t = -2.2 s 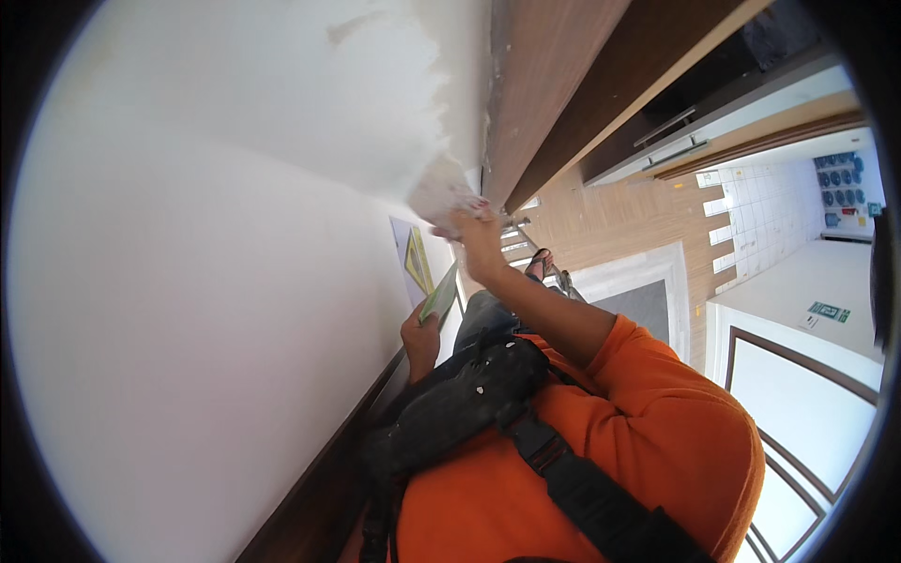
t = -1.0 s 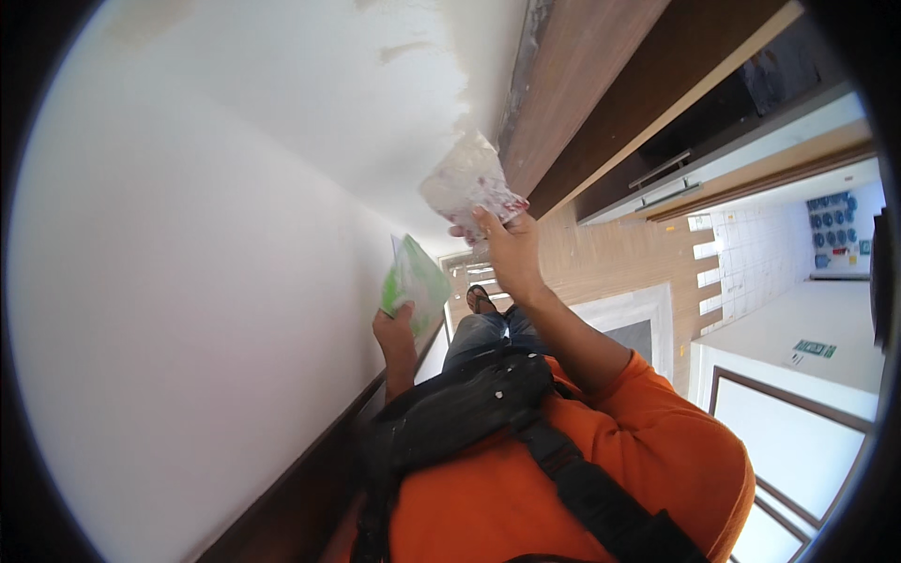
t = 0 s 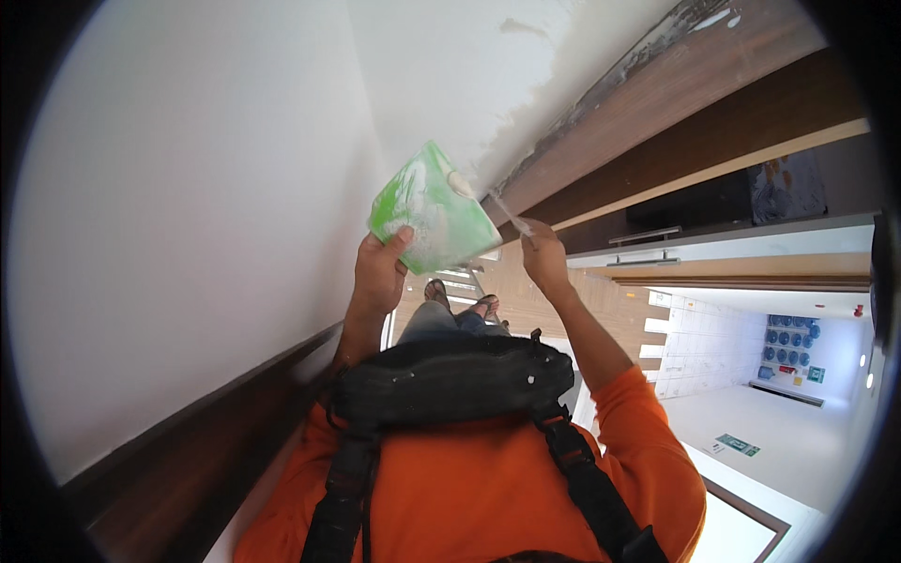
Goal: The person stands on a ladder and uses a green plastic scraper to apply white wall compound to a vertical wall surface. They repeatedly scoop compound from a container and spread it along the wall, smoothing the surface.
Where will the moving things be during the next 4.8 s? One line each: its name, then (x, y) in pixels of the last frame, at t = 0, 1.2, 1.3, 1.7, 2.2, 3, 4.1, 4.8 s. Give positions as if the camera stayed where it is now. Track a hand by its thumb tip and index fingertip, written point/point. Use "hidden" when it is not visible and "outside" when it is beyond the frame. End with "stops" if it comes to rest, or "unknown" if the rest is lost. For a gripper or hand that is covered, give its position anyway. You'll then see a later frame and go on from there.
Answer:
green plastic scraper: (431, 214) (424, 252) (417, 252) (415, 230) (420, 204) (470, 231) (471, 171) (486, 145)
white and red putty scraper: (508, 214) (531, 115) (517, 105) (533, 230) (542, 222) (417, 206) (419, 265) (409, 267)
left hand: (406, 232)/(411, 212) (410, 267)/(419, 247) (410, 265)/(414, 247) (395, 238)/(389, 223) (396, 226)/(403, 214) (427, 242)/(444, 231) (401, 267)/(401, 260) (395, 266)/(396, 259)
right hand: (525, 240)/(522, 221) (502, 100)/(494, 103) (481, 103)/(467, 110) (536, 256)/(527, 250) (539, 248)/(538, 238) (469, 269)/(457, 252) (491, 186)/(488, 183) (495, 160)/(493, 153)

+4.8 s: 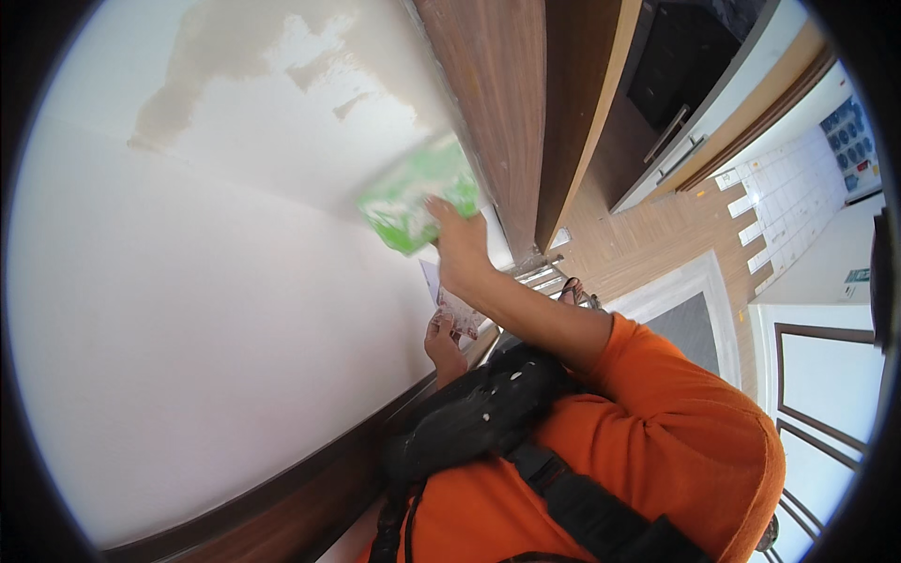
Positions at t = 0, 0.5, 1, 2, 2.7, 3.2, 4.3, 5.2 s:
green plastic scraper: (420, 194) (424, 180) (442, 195) (432, 182) (473, 240) (470, 230) (494, 271) (492, 203)
white and red putty scraper: (458, 310) (462, 311) (464, 311) (463, 312) (465, 316) (464, 323) (416, 276) (430, 274)
left hand: (444, 316)/(444, 309) (445, 320)/(445, 313) (447, 321)/(446, 314) (443, 321)/(444, 314) (445, 324)/(446, 320) (446, 331)/(445, 326) (423, 301)/(412, 289) (413, 293)/(411, 281)
right hand: (432, 202)/(433, 194) (421, 179)/(427, 172) (455, 184)/(460, 182) (438, 172)/(445, 166) (474, 247)/(478, 237) (476, 230)/(476, 229) (510, 267)/(502, 257) (513, 231)/(508, 212)

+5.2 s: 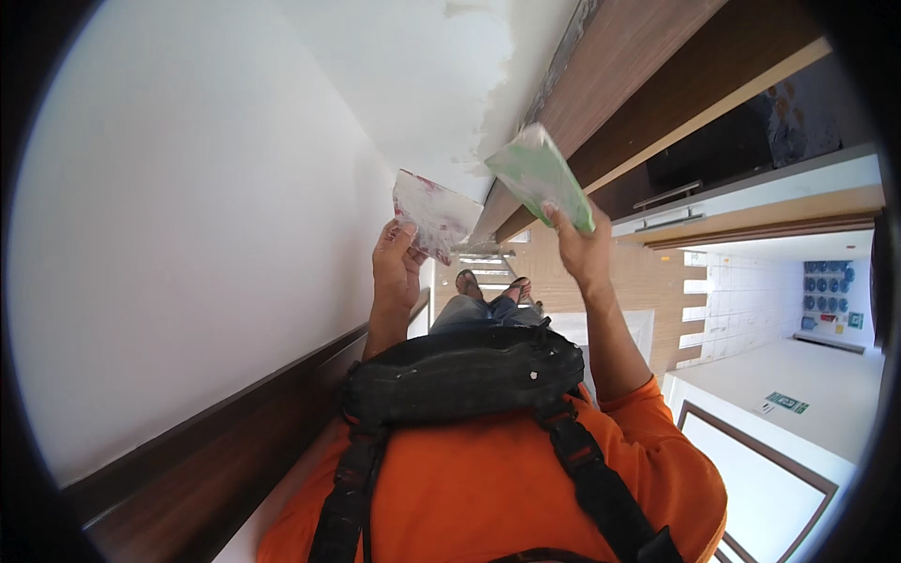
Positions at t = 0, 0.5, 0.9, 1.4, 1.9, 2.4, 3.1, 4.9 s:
green plastic scraper: (539, 176) (472, 231) (508, 197) (523, 192) (487, 202) (549, 194) (546, 216) (463, 250)
white and red putty scraper: (432, 215) (425, 213) (461, 246) (436, 230) (460, 262) (444, 227) (420, 194) hidden
left hand: (408, 228)/(408, 214) (416, 230)/(427, 215) (425, 240)/(438, 221) (405, 226)/(421, 210) (430, 238)/(457, 232) (411, 223)/(433, 211) (401, 217)/(403, 196) (406, 234)/(407, 215)
right hand: (548, 211)/(550, 192) (503, 261)/(476, 229) (534, 232)/(513, 197) (546, 203)/(538, 186) (493, 179)/(477, 168) (562, 188)/(560, 178) (556, 235)/(557, 223) (495, 231)/(482, 213)

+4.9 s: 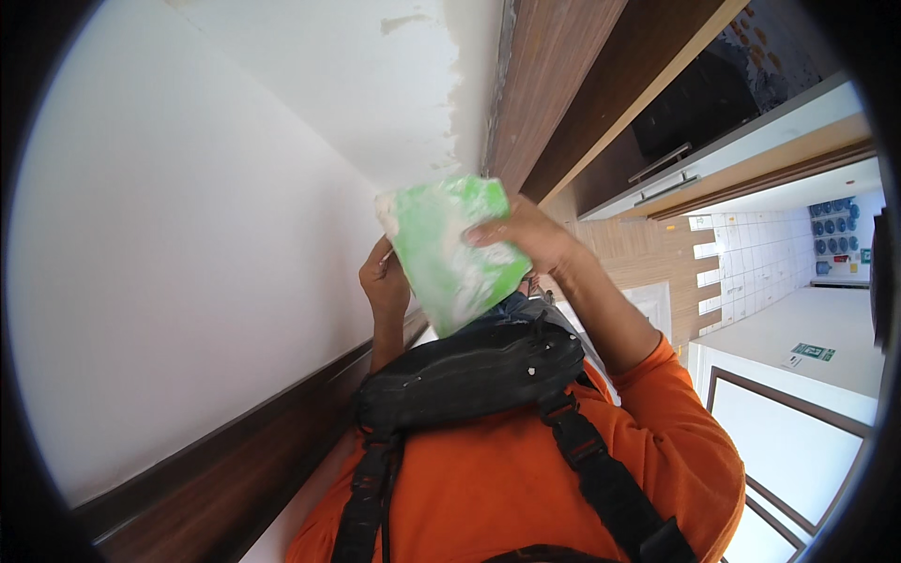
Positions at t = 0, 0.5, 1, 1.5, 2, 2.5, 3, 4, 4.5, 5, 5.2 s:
green plastic scraper: (450, 249) (480, 204) (471, 217) (498, 224) (454, 232) (459, 184) (454, 154) (450, 147) (436, 161) (450, 140) (440, 109)
white and red putty scraper: hidden (410, 244) (435, 232) (400, 211) (421, 246) (435, 269) (433, 274) stops
left hand: (398, 243)/(396, 225) (406, 261)/(401, 246) (409, 244)/(412, 226) (401, 231)/(391, 212) (417, 253)/(413, 235) (428, 285)/(424, 270) stops
right hand: (478, 225)/(465, 210) (494, 206)/(482, 201) (495, 232)/(479, 206) (514, 223)/(502, 214) (478, 228)/(464, 214) (464, 186)/(460, 185) (457, 150)/(457, 148) (458, 143)/(458, 141) (438, 176)/(433, 176) (455, 140)/(457, 137) (437, 118)/(437, 115)

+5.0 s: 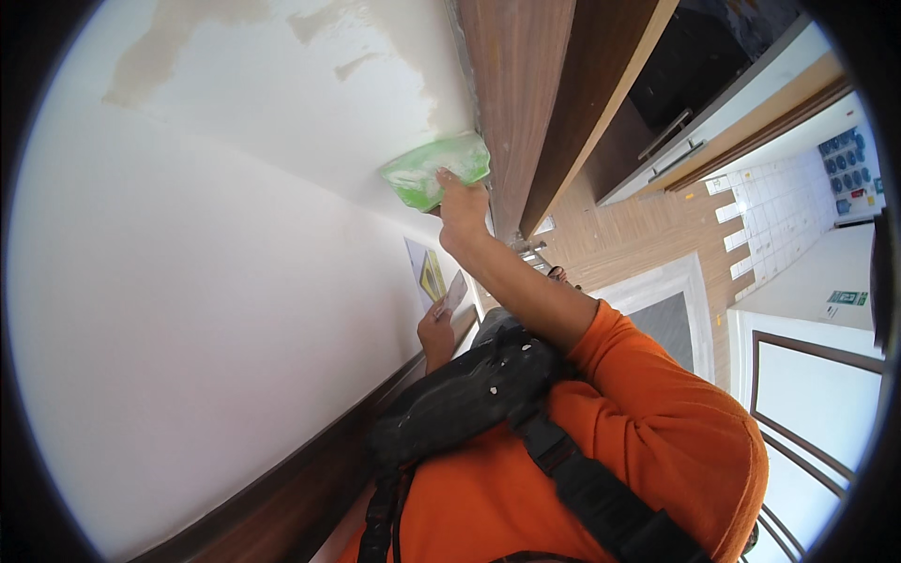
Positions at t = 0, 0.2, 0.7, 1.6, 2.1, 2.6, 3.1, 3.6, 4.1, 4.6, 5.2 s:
green plastic scraper: (435, 169) (412, 146) (444, 182) (457, 195) (407, 124) (411, 181) (379, 99) (417, 139) (442, 187) (397, 112) (439, 172)
right hand: (439, 168)/(442, 164) (411, 156)/(412, 151) (447, 184)/(450, 178) (461, 199)/(466, 193) (419, 119)/(421, 112) (421, 181)/(410, 180) (359, 128)/(369, 117) (417, 132)/(417, 127) (441, 188)/(441, 186) (390, 110)/(387, 105) (438, 170)/(437, 169)

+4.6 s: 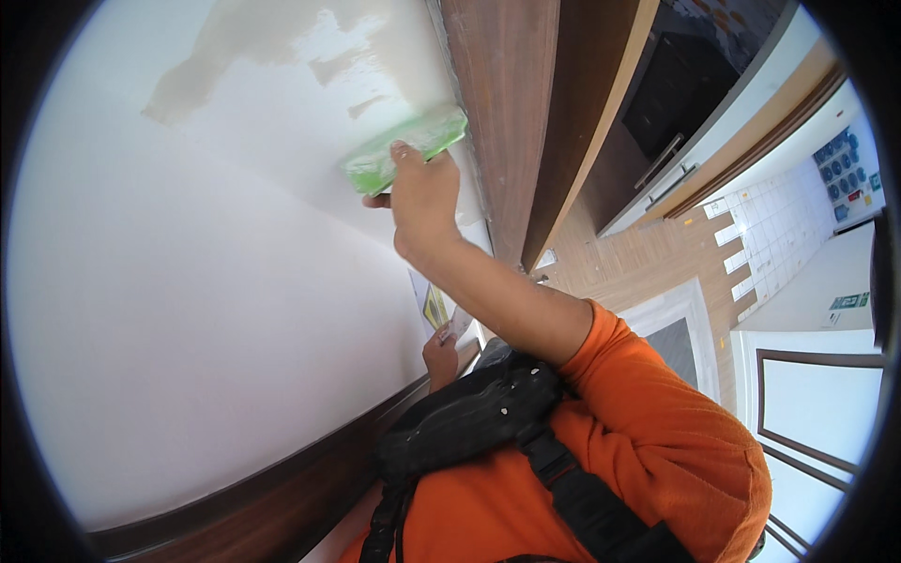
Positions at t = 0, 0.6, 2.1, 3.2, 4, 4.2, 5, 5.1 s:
green plastic scraper: (404, 149) (441, 205) (446, 214) (456, 140) (449, 286) (433, 287) (409, 168) (410, 167)
white and red putty scraper: (458, 325) (460, 319) (461, 321) (404, 265) (386, 257) (383, 246) (421, 291) (422, 290)
left hand: (453, 337)/(449, 325) (453, 336)/(450, 325) (457, 336)/(452, 325) (388, 281)/(386, 259) (387, 287)/(375, 265) (388, 290)/(374, 269) (423, 301)/(423, 280) (424, 301)/(423, 280)
right hand: (399, 147)/(396, 143) (441, 203)/(440, 202) (448, 216)/(447, 213) (487, 185)/(475, 162) (478, 278)/(461, 264) (467, 283)/(445, 263) (415, 173)/(402, 170) (414, 166)/(400, 165)

